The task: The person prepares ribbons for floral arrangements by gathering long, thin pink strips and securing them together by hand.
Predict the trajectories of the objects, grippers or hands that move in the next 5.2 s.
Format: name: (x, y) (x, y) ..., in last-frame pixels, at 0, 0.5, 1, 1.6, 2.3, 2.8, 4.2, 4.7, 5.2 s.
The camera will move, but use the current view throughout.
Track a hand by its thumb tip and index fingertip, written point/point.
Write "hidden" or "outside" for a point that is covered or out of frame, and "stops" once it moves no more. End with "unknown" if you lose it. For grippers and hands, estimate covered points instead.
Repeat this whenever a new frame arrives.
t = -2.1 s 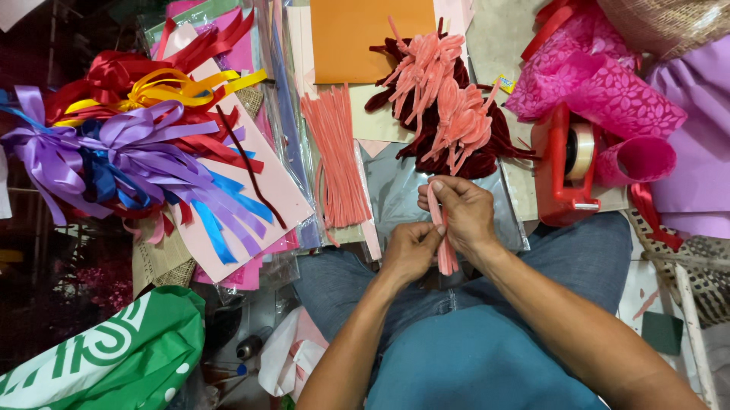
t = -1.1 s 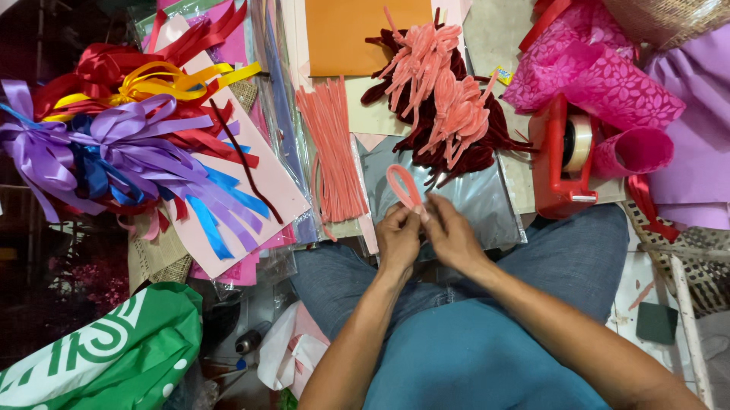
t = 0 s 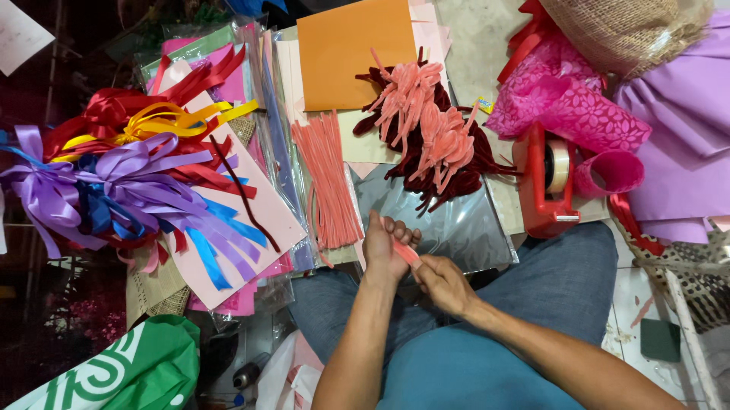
pink pipe cleaner strip: (405, 253) (423, 272) (443, 294) (443, 297) (444, 301) (442, 294) (432, 306) (411, 263) (418, 250)
left hand: (371, 211)/(390, 227) (447, 267)/(442, 264) (430, 304)/(412, 305) (437, 279)/(425, 264) (436, 308)/(419, 310) (424, 304)/(418, 307) (422, 310)/(403, 318) (416, 264)/(414, 253) (412, 245)/(414, 239)
right hand: (414, 266)/(417, 284) (438, 276)/(448, 290) (462, 290)/(478, 303) (451, 287)/(425, 257) (450, 303)/(451, 305) (449, 300)/(453, 303) (455, 302)/(447, 301) (423, 268)/(414, 267) (422, 258)/(412, 255)

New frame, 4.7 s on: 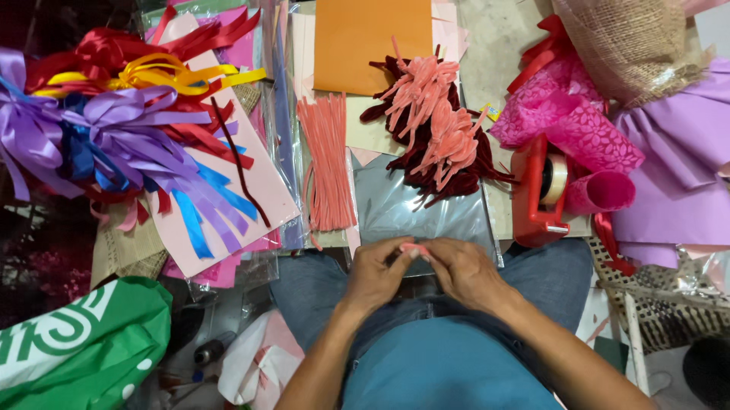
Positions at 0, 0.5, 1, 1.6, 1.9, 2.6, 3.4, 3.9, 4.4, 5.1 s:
pink pipe cleaner strip: (413, 248) (421, 237) (414, 228) (376, 208) (347, 214) (346, 211) (425, 236) (414, 233) (419, 231) (437, 230)
pink pipe cleaner strip: hidden hidden hidden (418, 277) (405, 224) (383, 196) stops
left hand: (419, 251)/(418, 240) (416, 231)/(418, 226) (402, 227)/(409, 228) (355, 199)/(364, 198) (321, 192)/(325, 196) (350, 190)/(342, 193) (420, 239)/(428, 228) (412, 228)/(415, 220) (422, 229)/(427, 224) (423, 242)/(432, 244)
right hand: (424, 256)/(415, 254) (423, 246)/(413, 242) (425, 238)/(418, 233) (422, 255)/(421, 253) (410, 207)/(410, 203) (432, 249)/(429, 237) (430, 206)/(427, 204) (422, 237)/(425, 224) (423, 232)/(426, 227) (440, 219)/(432, 212)

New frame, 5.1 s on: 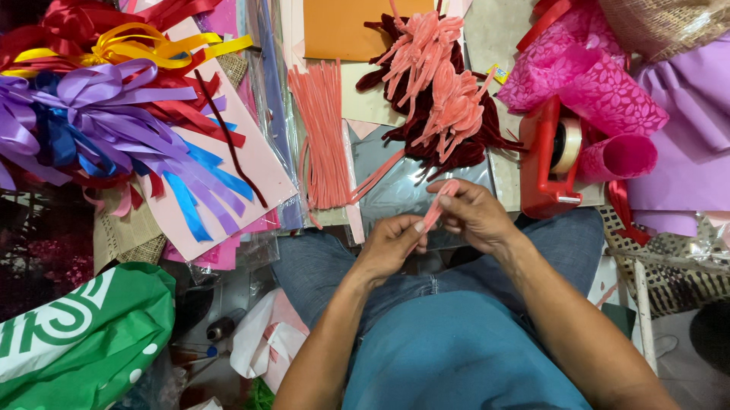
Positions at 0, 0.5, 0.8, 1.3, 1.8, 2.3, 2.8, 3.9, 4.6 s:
pink pipe cleaner strip: (436, 210) (432, 232) (434, 232) (418, 205) (422, 205) (421, 209) (417, 210) (422, 219) (425, 221)
left hand: (422, 222)/(431, 225) (433, 232)/(438, 232) (434, 235)/(440, 250) (420, 207)/(426, 201) (422, 209)/(423, 202) (427, 211)/(426, 205) (415, 217)/(416, 219) (421, 216)/(425, 220) (430, 209)/(434, 212)
right hand: (439, 199)/(430, 191) (449, 189)/(443, 194) (451, 188)/(440, 197) (424, 213)/(425, 197) (423, 209)/(425, 204) (424, 207)/(425, 203) (429, 215)/(424, 214) (429, 209)/(428, 212) (425, 203)/(423, 198)

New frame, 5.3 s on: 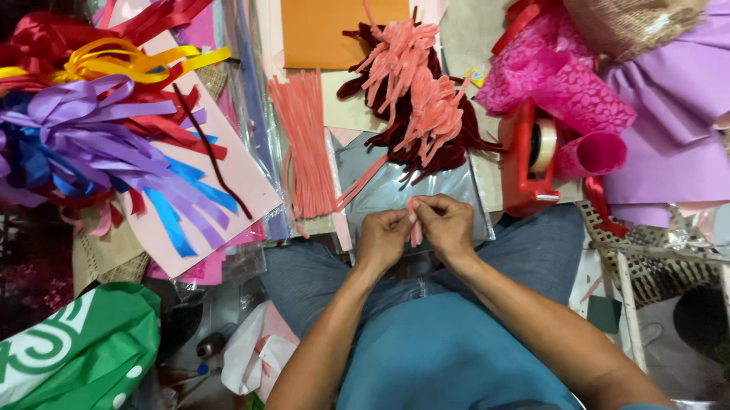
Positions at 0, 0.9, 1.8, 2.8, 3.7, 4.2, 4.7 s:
pink pipe cleaner strip: (414, 222) (392, 198) (389, 210) (393, 222) (380, 226) (381, 231) (381, 233)
left hand: (413, 217)/(415, 216) (401, 201)/(407, 205) (381, 192)/(390, 205) (379, 212)/(383, 216) (361, 202)/(380, 210) (362, 209)/(379, 212) (367, 210)/(382, 218)
right hand: (409, 203)/(410, 200) (402, 210)/(389, 227) (394, 217)/(394, 230) (405, 230)/(407, 243) (387, 231)/(387, 247) (391, 239)/(395, 255) (391, 242)/(395, 258)

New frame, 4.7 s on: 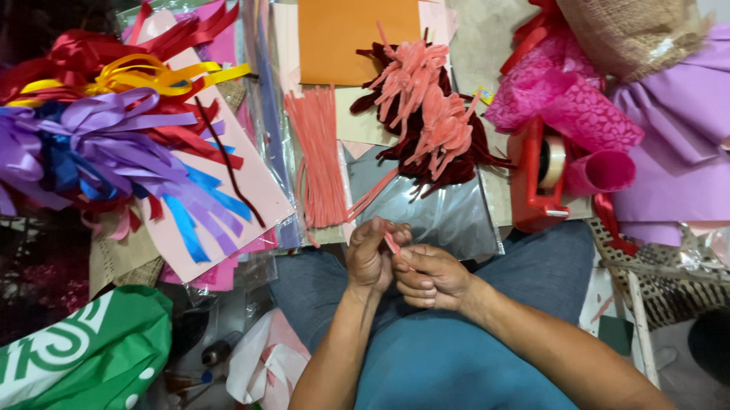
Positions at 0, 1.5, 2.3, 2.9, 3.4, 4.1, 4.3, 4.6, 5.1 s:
pink pipe cleaner strip: (391, 243) hidden (383, 226) (398, 232) (397, 234) (388, 232) (388, 230) (394, 231) (397, 231)
pink pipe cleaner strip: (374, 194) (374, 189) (403, 224) (412, 231) (414, 234) (416, 230) (419, 233) stops
left hand: (378, 220)/(393, 228) (370, 202)/(364, 200) (409, 220)/(409, 225) (406, 241)/(409, 242) (405, 240)/(410, 239) (407, 232)/(411, 241) (406, 232)/(409, 241) (416, 229)/(418, 245) (423, 228)/(419, 244)
right hand: (401, 251)/(405, 267) (416, 253)/(411, 248) (409, 227)/(407, 221) (416, 236)/(423, 240) (417, 237)/(417, 237) (421, 234)/(418, 230) (423, 238)/(423, 238) (421, 221)/(420, 222) (416, 214)/(417, 215)

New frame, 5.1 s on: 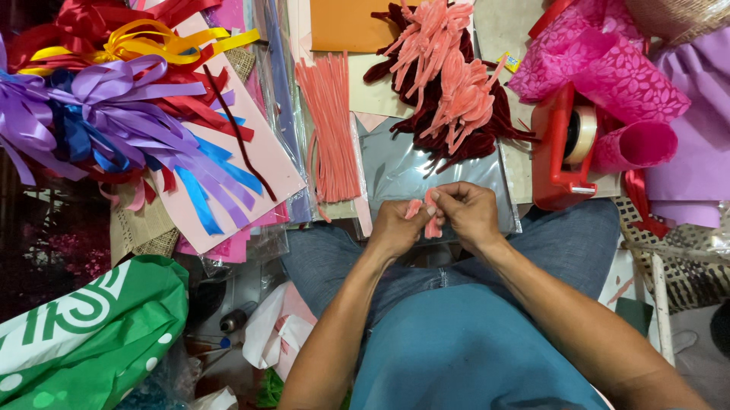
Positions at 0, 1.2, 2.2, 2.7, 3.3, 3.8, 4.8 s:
pink pipe cleaner strip: (412, 208) (407, 203) (393, 196) (388, 198) (390, 197) (388, 202) hidden
pink pipe cleaner strip: (432, 214) (424, 193) (422, 203) (419, 209) (422, 202) (419, 209) hidden
left hand: (440, 205)/(434, 222) (428, 195)/(431, 204) (412, 183)/(428, 181) (409, 184)/(421, 192) (413, 184)/(425, 188) (410, 186)/(420, 192) (353, 166)/(346, 168)
right hand: (432, 191)/(433, 192) (428, 214)/(438, 232) (424, 210)/(432, 233) (422, 215)/(430, 235) (425, 210)/(427, 232) (418, 217)/(421, 240) (439, 234)/(435, 235)

